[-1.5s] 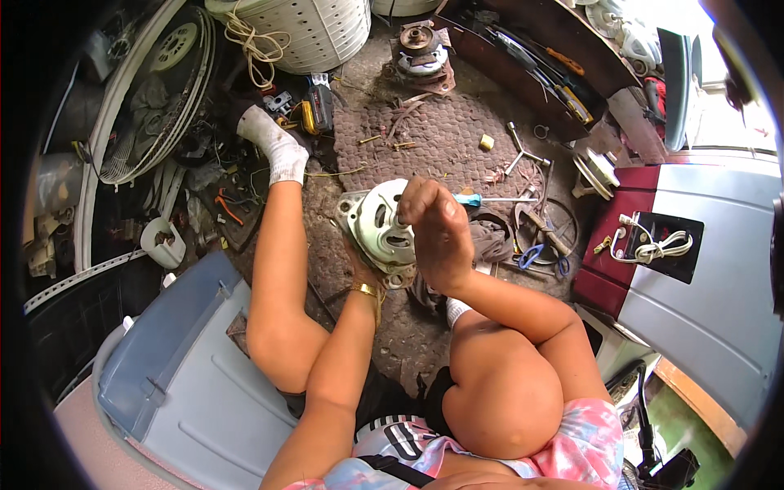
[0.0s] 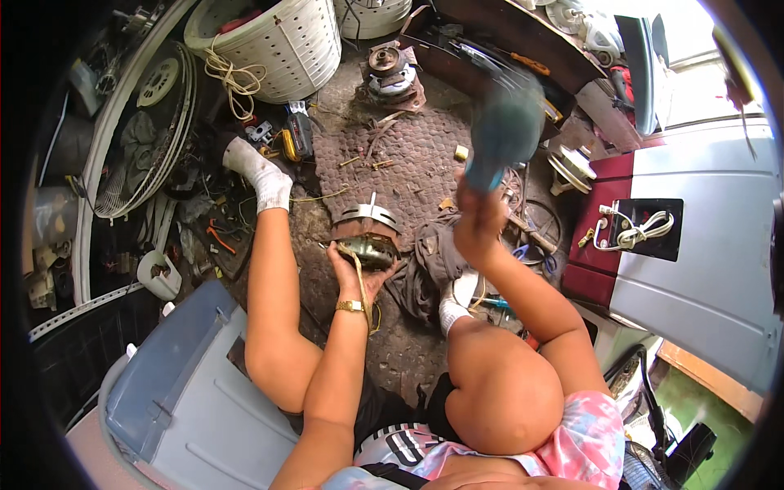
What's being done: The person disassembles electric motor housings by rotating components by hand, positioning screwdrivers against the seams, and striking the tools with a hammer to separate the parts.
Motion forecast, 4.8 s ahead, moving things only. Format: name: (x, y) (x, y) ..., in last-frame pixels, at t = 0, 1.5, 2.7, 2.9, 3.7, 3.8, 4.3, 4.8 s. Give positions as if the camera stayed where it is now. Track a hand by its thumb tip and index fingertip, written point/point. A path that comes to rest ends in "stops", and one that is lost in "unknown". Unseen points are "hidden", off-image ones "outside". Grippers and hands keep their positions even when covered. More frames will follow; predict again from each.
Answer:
silver electric motor with yellow wires: (365, 234) (416, 213) (424, 214) (417, 217) (393, 211) (432, 216) (419, 216) (422, 210)
blue-handled screwdriver: (496, 147) (450, 179) (564, 177) (555, 173) (445, 177) (526, 181) (490, 191) (449, 249)
left hand: (332, 244)/(365, 235) (332, 213)/(341, 205) (402, 230)/(382, 201) (405, 242)/(390, 224) (380, 235)/(365, 199) (420, 234)/(416, 195) (426, 217)/(407, 216) (406, 216)/(397, 202)
right hand: (462, 196)/(459, 183) (405, 205)/(413, 221) (535, 211)/(527, 207) (525, 207)/(516, 206) (456, 229)/(449, 235) (509, 222)/(504, 221) (489, 232)/(487, 229) (487, 252)/(480, 245)

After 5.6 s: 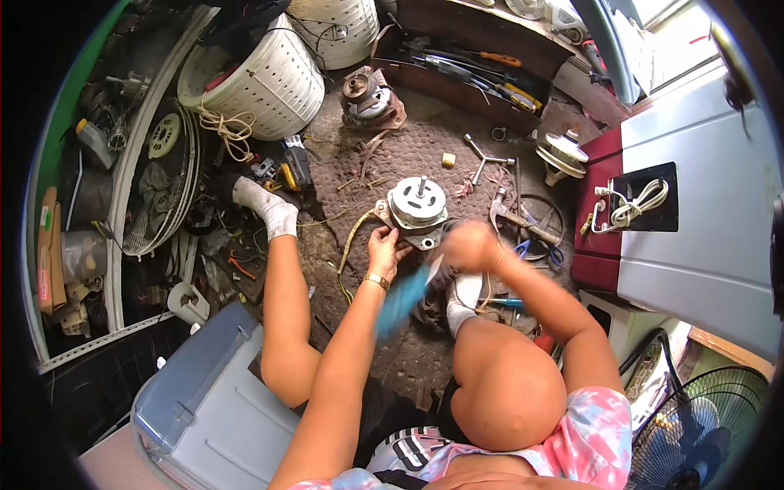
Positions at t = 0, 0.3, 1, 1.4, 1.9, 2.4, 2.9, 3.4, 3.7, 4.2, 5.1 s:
silver electric motor with yellow wires: (416, 209) (411, 207) (411, 231) (373, 246) (379, 244) stops
blue-handled screwdriver: (410, 292) (488, 175) (456, 187) stops
left hand: (395, 230)/(391, 228) (391, 227)/(388, 226) (400, 258)/(397, 249) (354, 253)/(347, 242) (348, 314)/(340, 294) (368, 370)/(362, 353) (392, 416)/(386, 400) outside (382, 429)/(375, 397) (346, 305)/(338, 276) (336, 289)/(329, 258)
right hand: (454, 244)/(445, 240) (500, 213)/(507, 197) (380, 232)/(392, 236) (370, 276)/(362, 242) unknown

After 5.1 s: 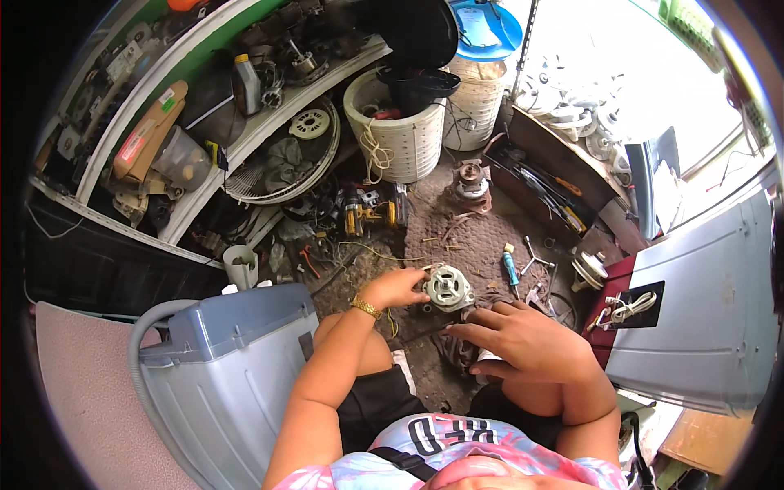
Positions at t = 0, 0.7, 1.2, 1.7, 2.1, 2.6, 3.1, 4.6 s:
left hand: (427, 301)/(427, 280) (442, 309)/(443, 292) (445, 303)/(446, 294) (455, 307)/(453, 303) (453, 317)/(447, 311) (454, 318)/(451, 318) (448, 324)/(450, 315) (447, 326)/(448, 315)
right hand: (475, 371)/(457, 330) (440, 365)/(413, 324) (425, 357)/(398, 317) (427, 353)/(402, 315) (430, 357)/(404, 317) (435, 359)/(408, 321) (438, 361)/(407, 322) (443, 363)/(411, 320)

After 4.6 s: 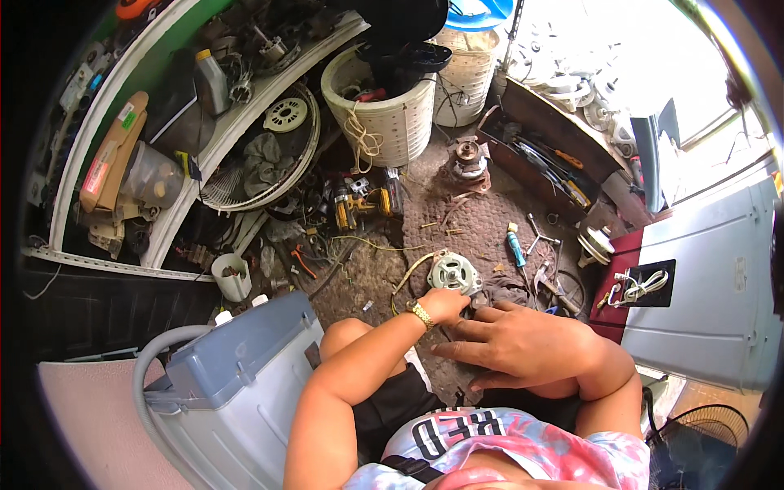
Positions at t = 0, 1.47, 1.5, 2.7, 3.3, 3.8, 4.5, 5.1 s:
rusty finned metal pulley: (467, 152) (489, 151) (485, 152) (567, 260) stops
left hand: (461, 321)/(460, 308) (467, 337)/(470, 315) (470, 338)/(473, 316) (454, 284)/(446, 274) (453, 292)/(442, 283) (460, 291)/(448, 285) (430, 257)/(419, 266) (433, 265)/(439, 274)
right hand: (478, 387)/(440, 346) (479, 186)/(483, 162) (481, 177)/(486, 154) (558, 267)/(570, 261) (561, 269)/(572, 263) (502, 260)/(505, 252) (466, 266)/(470, 255) (472, 303)/(476, 259)

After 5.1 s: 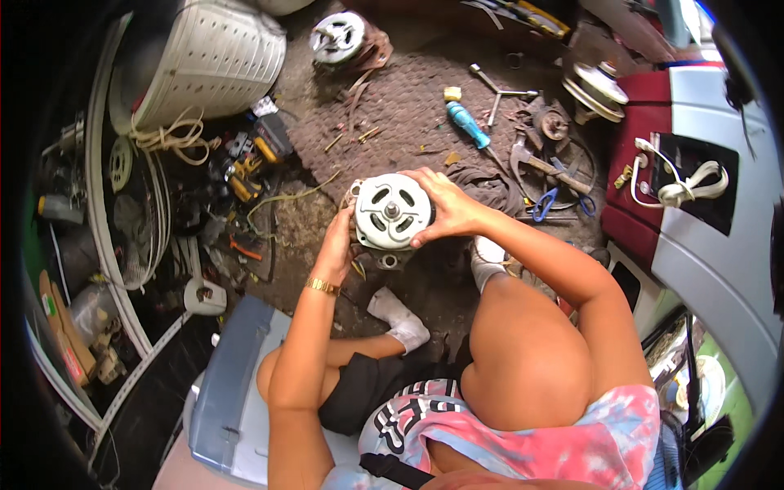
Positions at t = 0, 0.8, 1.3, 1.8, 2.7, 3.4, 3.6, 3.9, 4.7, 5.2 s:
silver electric motor with yellow wires: (392, 214) (394, 242) (402, 239) (405, 238) (416, 215) (385, 182) (386, 175) (399, 186) (415, 184) (430, 184)
left hand: (348, 207)/(367, 209) (337, 229)/(366, 215) (371, 239)/(358, 204) (376, 238)/(361, 202) (357, 213)/(397, 249) (354, 187)/(361, 209) (364, 184)/(370, 205) (374, 199)/(375, 204) (380, 182)/(399, 172) (400, 183)/(403, 169)
right hand: (416, 248)/(401, 176) (440, 290)/(410, 191) (436, 270)/(422, 192) (437, 266)/(425, 191) (425, 188)/(421, 203) (422, 168)/(418, 170) (392, 164)/(424, 164) (418, 187)/(433, 171) (426, 173)/(439, 142) (438, 176)/(450, 146)

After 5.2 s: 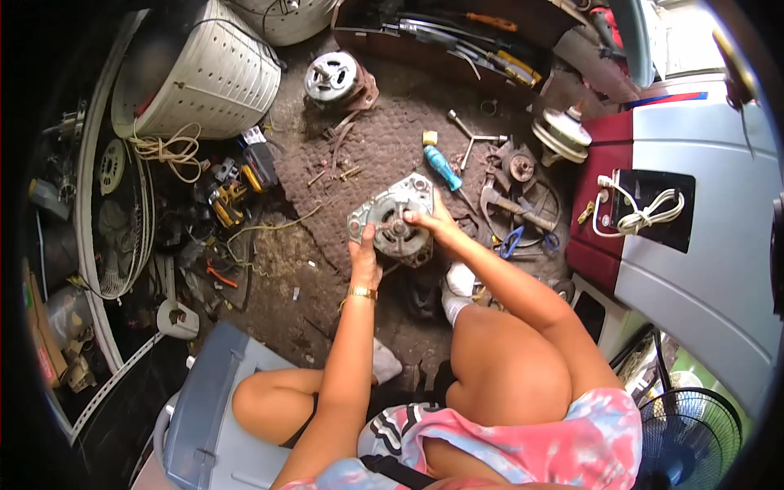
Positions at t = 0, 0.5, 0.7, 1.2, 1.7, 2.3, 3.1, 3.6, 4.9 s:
silver electric motor with yellow wires: (397, 223) (339, 248) (353, 246) (365, 246) (381, 218) (314, 254) (303, 257) stops
electric motor with rusty flange: (337, 80) (337, 80) (337, 80) (337, 80) (337, 80) (337, 80) (340, 76) (350, 75) (346, 189)
left hand: (369, 222)/(371, 209) (331, 246)/(346, 227) (344, 244)/(362, 225) (354, 244)/(378, 228) (350, 235)/(370, 221) (295, 226)/(295, 229) (312, 70)/(309, 69) (356, 81)/(320, 57) (303, 169)/(315, 151)
right hand: (405, 216)/(416, 187) (395, 181)/(370, 180) (398, 169)/(378, 192) (357, 222)/(380, 238) (386, 172)/(390, 202) (394, 245)/(391, 230) (435, 272)/(431, 246) (434, 270)/(432, 244) (389, 208)/(369, 211)

